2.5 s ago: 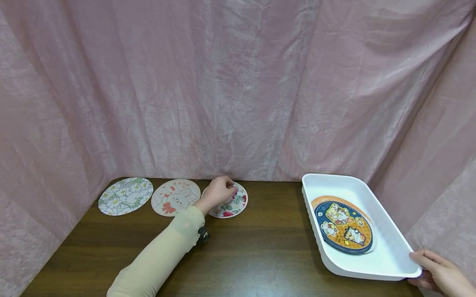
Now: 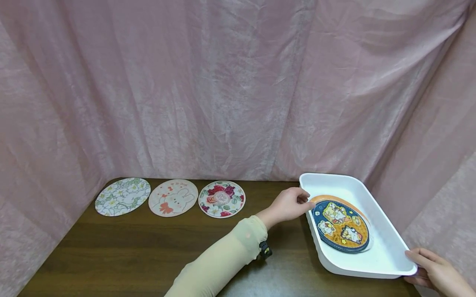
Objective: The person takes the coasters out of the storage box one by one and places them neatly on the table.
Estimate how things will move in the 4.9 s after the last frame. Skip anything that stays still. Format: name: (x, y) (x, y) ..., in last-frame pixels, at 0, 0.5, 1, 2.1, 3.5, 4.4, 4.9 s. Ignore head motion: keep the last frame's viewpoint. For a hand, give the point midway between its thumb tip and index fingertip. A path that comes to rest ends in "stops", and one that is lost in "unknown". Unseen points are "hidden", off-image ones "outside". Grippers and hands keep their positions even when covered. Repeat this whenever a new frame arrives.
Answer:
left hand: (310, 200) (319, 203) (324, 211) (328, 224) (325, 226) (323, 217) (327, 216)

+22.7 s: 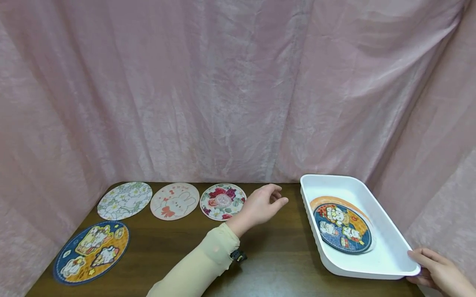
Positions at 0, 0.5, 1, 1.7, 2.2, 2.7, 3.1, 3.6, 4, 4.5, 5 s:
left hand: (282, 194) (298, 197) (312, 199) (327, 204) (333, 212) (333, 215) (333, 219) (332, 227) (331, 229) stops

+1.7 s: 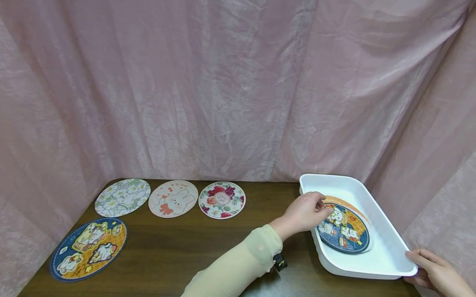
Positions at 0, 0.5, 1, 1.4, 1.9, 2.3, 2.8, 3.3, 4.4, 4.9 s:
left hand: (326, 204) (332, 212) (331, 215) (331, 219) (331, 226) (330, 229) (328, 230) (329, 230) (328, 224) (330, 224)

